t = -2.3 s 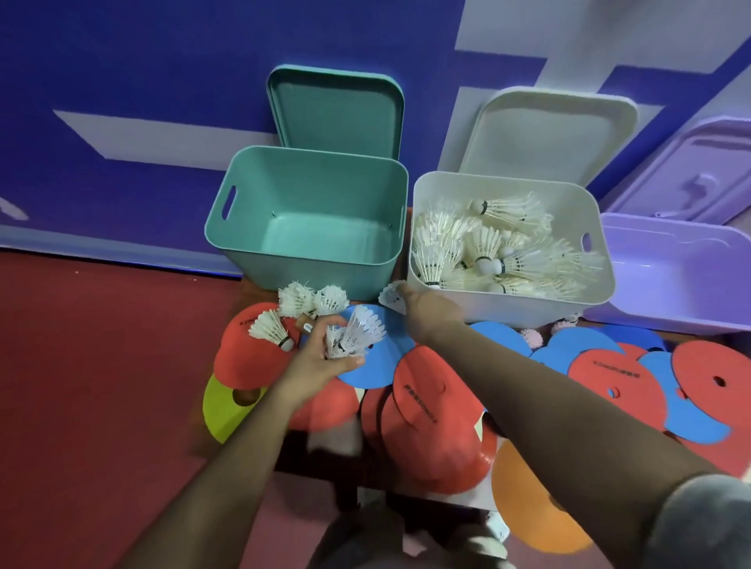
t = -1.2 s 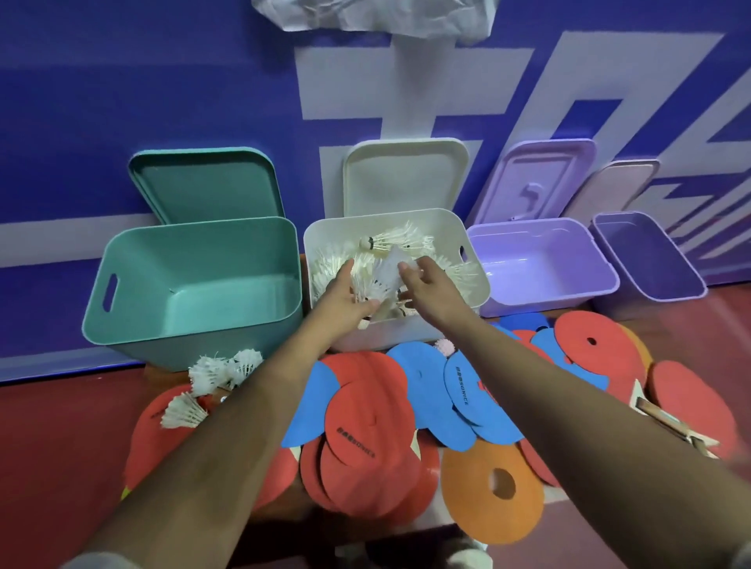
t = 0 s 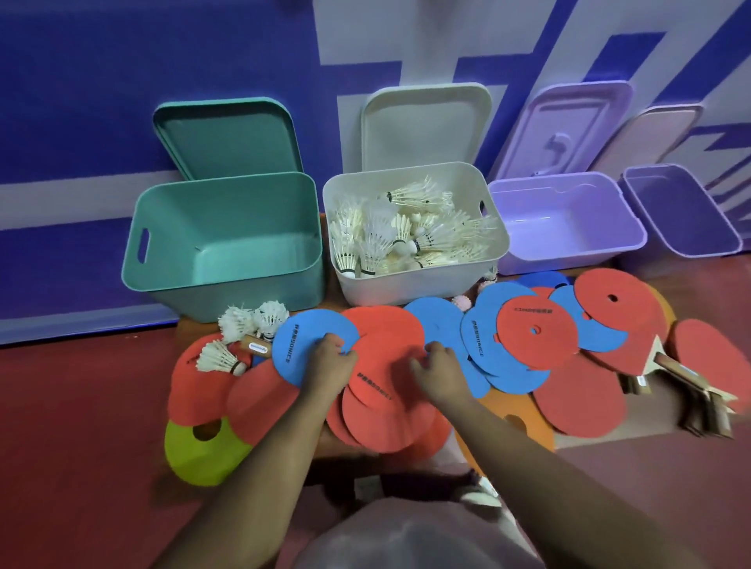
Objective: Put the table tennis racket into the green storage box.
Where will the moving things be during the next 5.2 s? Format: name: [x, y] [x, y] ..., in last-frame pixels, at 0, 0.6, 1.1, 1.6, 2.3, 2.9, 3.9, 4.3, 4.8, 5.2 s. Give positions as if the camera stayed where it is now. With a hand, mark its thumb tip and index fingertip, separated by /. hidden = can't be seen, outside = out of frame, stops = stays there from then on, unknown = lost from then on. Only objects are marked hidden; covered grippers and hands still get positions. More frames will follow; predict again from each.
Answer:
blue flat marker disc: [315, 346] [314, 347] [321, 337] [386, 340] [468, 330] [478, 325] [548, 310] [546, 313] [615, 303] [613, 265]
red flat marker disc: [387, 370] [376, 355] [364, 344] [390, 345] [483, 331] [492, 327] [568, 324] [564, 327] [633, 318] hidden
red flat marker disc: [536, 331] [536, 331] [536, 331] [536, 331] [546, 329] [617, 299] [607, 310] [601, 315] hidden hidden
red flat marker disc: [614, 298] [614, 298] [614, 298] [614, 298] [614, 298] [614, 298] [605, 300] [621, 291] [598, 312] [590, 274]
left hand: [351, 353]/[342, 345] [310, 349]/[294, 341] [293, 333]/[295, 325] [372, 332]/[369, 315] [465, 330]/[450, 304] [482, 324]/[459, 302] [552, 305]/[537, 293] [542, 308]/[538, 296] [599, 271]/[592, 276] [595, 266]/[584, 244]
right hand: [412, 362]/[425, 358] [404, 337]/[408, 342] [391, 318]/[390, 321] [409, 341]/[417, 323] [534, 331]/[555, 311] [591, 290]/[601, 284] [623, 302]/[652, 297] [662, 281]/[669, 278] [639, 297]/[635, 287] [643, 276]/[640, 248]

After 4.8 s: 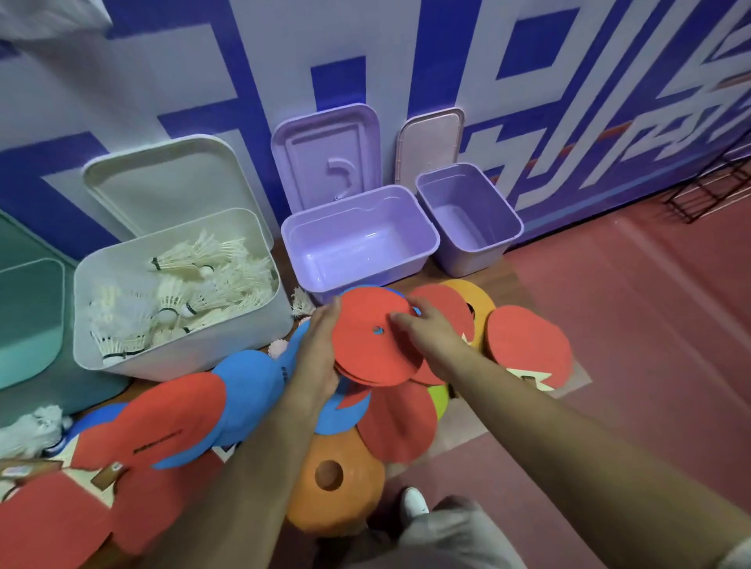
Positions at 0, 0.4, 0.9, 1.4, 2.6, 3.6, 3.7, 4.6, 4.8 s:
blue flat marker disc: [371, 326] [371, 286] hidden hidden hidden hidden hidden hidden hidden
red flat marker disc: [378, 333] [373, 294] [347, 254] [345, 266] stops
red flat marker disc: [353, 398] [353, 398] [353, 398] [353, 398] [341, 359] [299, 392] [300, 391] [246, 429] [230, 431]
blue flat marker disc: hidden [321, 393] [321, 393] [321, 393] [319, 362] hidden hidden [239, 427] [222, 429]
blue flat marker disc: [398, 336] [398, 336] [398, 336] [398, 336] [398, 336] [378, 329] [360, 347] [259, 436] [240, 440]
left hand: [340, 300]/[348, 303] [351, 291]/[339, 272] [331, 246]/[317, 243] [322, 312]/[327, 305] [283, 348]/[287, 339] [289, 392]/[272, 380] [295, 384]/[288, 369] [235, 439]/[220, 421] [215, 441]/[202, 422]
right hand: [390, 315]/[395, 302] [400, 290]/[398, 261] [375, 246]/[375, 249] [379, 289]/[377, 288] [358, 338]/[357, 338] [385, 306]/[401, 297] [368, 318]/[381, 307] [319, 351]/[354, 322] [322, 341]/[341, 324]

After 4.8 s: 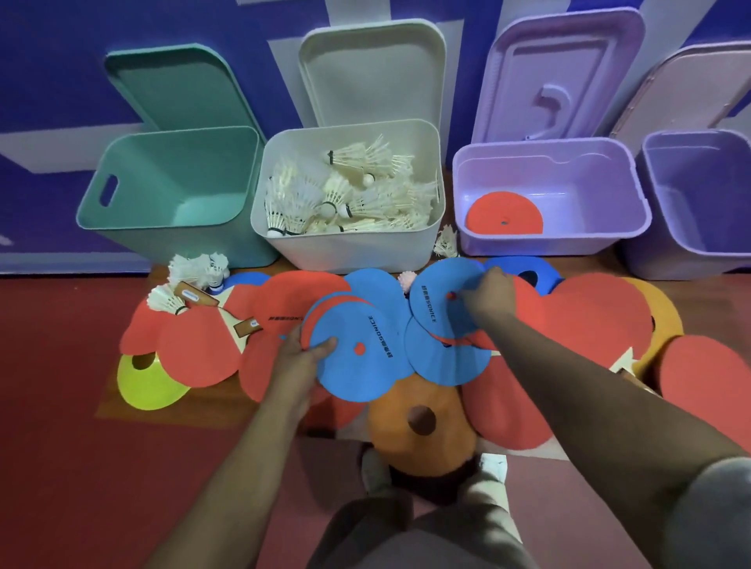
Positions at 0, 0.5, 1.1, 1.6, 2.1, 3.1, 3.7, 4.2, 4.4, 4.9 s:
red flat marker disc: [346, 337] [340, 320] hidden hidden hidden hidden hidden hidden hidden hidden
blue flat marker disc: [358, 350] [352, 339] [359, 339] [387, 338] [348, 327] [515, 241] hidden hidden hidden hidden
blue flat marker disc: [451, 297] [365, 320] [371, 323] [401, 321] [366, 303] [513, 226] [506, 208] stops
red flat marker disc: [299, 300] [299, 300] [305, 304] [315, 303] [297, 298] hidden hidden hidden hidden hidden
red flat marker disc: [516, 310] [516, 310] [516, 310] [516, 310] [516, 310] [516, 310] [516, 310] [495, 309] [488, 312] [490, 304]
red flat marker disc: hidden [448, 297] [448, 297] [448, 297] [448, 297] [448, 297] [448, 297] [457, 302] [450, 301] [464, 286]
left hand: [339, 340]/[332, 319] [324, 313]/[330, 294] [289, 311]/[252, 296] [294, 309]/[284, 295] [287, 299]/[271, 263] [496, 208]/[490, 187] [488, 206]/[474, 181] [464, 293]/[438, 288] [459, 301]/[415, 287] [459, 290]/[452, 274]
right hand: [458, 290]/[484, 281] [374, 316]/[386, 310] [378, 327]/[383, 311] [407, 325]/[413, 307] [370, 306]/[371, 286] [553, 223]/[555, 209] [550, 206]/[545, 201] [520, 297]/[530, 284] [514, 292]/[523, 287] [507, 287]/[511, 278]

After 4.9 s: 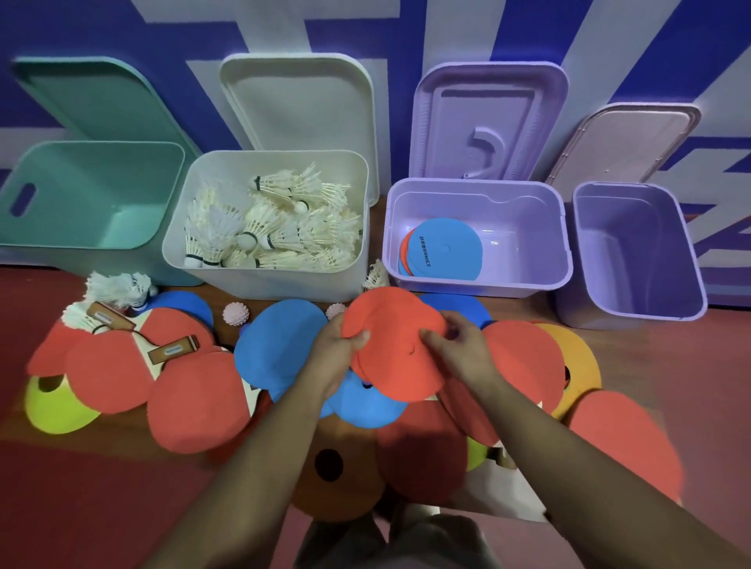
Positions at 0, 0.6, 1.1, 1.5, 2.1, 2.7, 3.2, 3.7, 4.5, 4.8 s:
red flat marker disc: [406, 348] [369, 360] [353, 356] [320, 356] [427, 372] [427, 375] [423, 410] [487, 422] [499, 405] [485, 400]
red flat marker disc: [380, 328] [351, 353] [328, 343] hidden hidden hidden hidden hidden hidden hidden
blue flat marker disc: [285, 341] [286, 341] [278, 335] [299, 355] [405, 381] [405, 387] hidden hidden hidden hidden
blue flat marker disc: hidden [304, 395] [304, 395] [304, 395] [307, 374] [333, 359] [404, 400] [468, 428] [479, 426] [476, 439]
blue flat marker disc: [367, 398] [367, 398] [367, 398] [367, 398] [367, 398] [367, 398] [367, 398] [368, 380] [409, 382] [459, 405]
left hand: [372, 334]/[370, 316] [276, 349]/[239, 355] [260, 337]/[248, 329] [275, 324]/[296, 318] [310, 370]/[291, 335] [315, 339]/[322, 322] [391, 373]/[387, 343] [366, 404]/[340, 367] [376, 382]/[384, 377] [446, 408]/[424, 390]
right hand: [421, 333]/[428, 324] [370, 352]/[374, 338] [348, 355]/[366, 343] [312, 368]/[335, 349] [426, 389]/[453, 369] [432, 390]/[447, 369] [427, 422]/[444, 397] [491, 439]/[527, 398] [511, 428]/[533, 384] [528, 411]/[531, 374]

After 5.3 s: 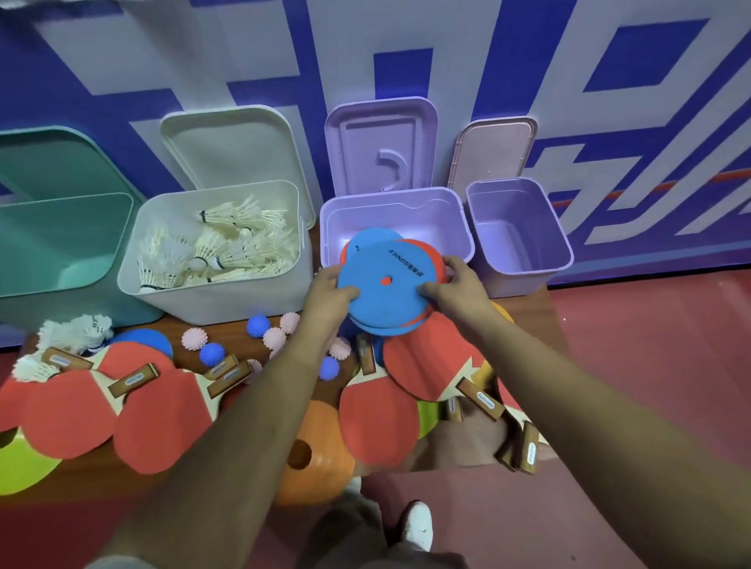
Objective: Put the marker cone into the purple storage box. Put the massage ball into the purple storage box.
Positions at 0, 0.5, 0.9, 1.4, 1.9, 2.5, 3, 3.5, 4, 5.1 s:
red flat marker disc: [402, 282] [389, 237] [391, 254] stops
blue flat marker disc: [386, 282] [376, 236] [374, 257] stops
blue spiky massage ball: [329, 367] [329, 367] [329, 367] [329, 367] [318, 359] [346, 278] [500, 235] hidden hidden hidden
blue spiky massage ball: [346, 326] [346, 326] [346, 326] [346, 326] [342, 325] [396, 263] [527, 244] [509, 241] [488, 237] [488, 237]
pink spiky massage ball: [280, 354] [280, 354] [280, 354] [280, 354] [280, 354] [280, 354] [280, 354] [280, 354] [280, 354] [305, 323]
pink spiky massage ball: [339, 348] [339, 348] [339, 348] [339, 348] [339, 348] [339, 348] [339, 348] [339, 348] [341, 345] [383, 320]
left hand: [357, 296]/[357, 276] [351, 247]/[347, 229] [349, 250]/[350, 235] [335, 363]/[326, 347] [321, 365]/[318, 346] [356, 283]/[348, 270] [506, 243]/[501, 225] [438, 271]/[438, 263] [278, 370]/[269, 360] [310, 328]/[296, 317]
right hand: [423, 291]/[430, 267] [402, 237]/[404, 227] [407, 242]/[409, 233] [372, 335]/[371, 317] [349, 331]/[344, 312] [397, 271]/[396, 252] [523, 248]/[531, 241] [501, 247]/[499, 239] [336, 335]/[336, 320] [369, 310]/[368, 296]

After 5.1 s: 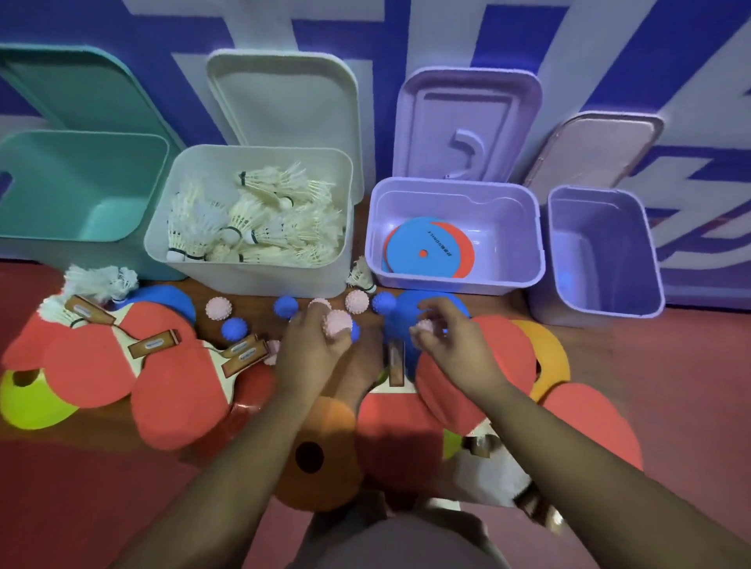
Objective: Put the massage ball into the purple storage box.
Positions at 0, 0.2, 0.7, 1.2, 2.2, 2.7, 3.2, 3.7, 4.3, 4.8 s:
pink spiky massage ball: [338, 323] [423, 280] [582, 275] [583, 278] [586, 284] stops
pink spiky massage ball: [424, 332] [489, 319] [625, 308] [595, 304] stops
pink spiky massage ball: [301, 324] [301, 324] [301, 324] [301, 324] [307, 328] [350, 324] [540, 291] [611, 253] [581, 272] hidden
blue spiky massage ball: [352, 330] [352, 330] [352, 330] [352, 330] [341, 333] [424, 308] [594, 280] hidden hidden hidden
left hand: [344, 333]/[331, 317] [436, 296]/[424, 271] [599, 283]/[595, 263] [484, 330]/[487, 314] [297, 337]/[301, 316] [358, 335]/[346, 318] [540, 305]/[523, 284] [606, 264]/[589, 241] [433, 302]/[432, 295] [327, 323]/[327, 293]
right hand: [415, 330]/[417, 314] [502, 306]/[500, 315] [649, 306]/[659, 300] [587, 279]/[594, 256] [349, 343]/[339, 317] [423, 320]/[420, 292] [599, 290]/[598, 268] [630, 320]/[627, 301] [488, 320]/[489, 303] [361, 325]/[369, 296]

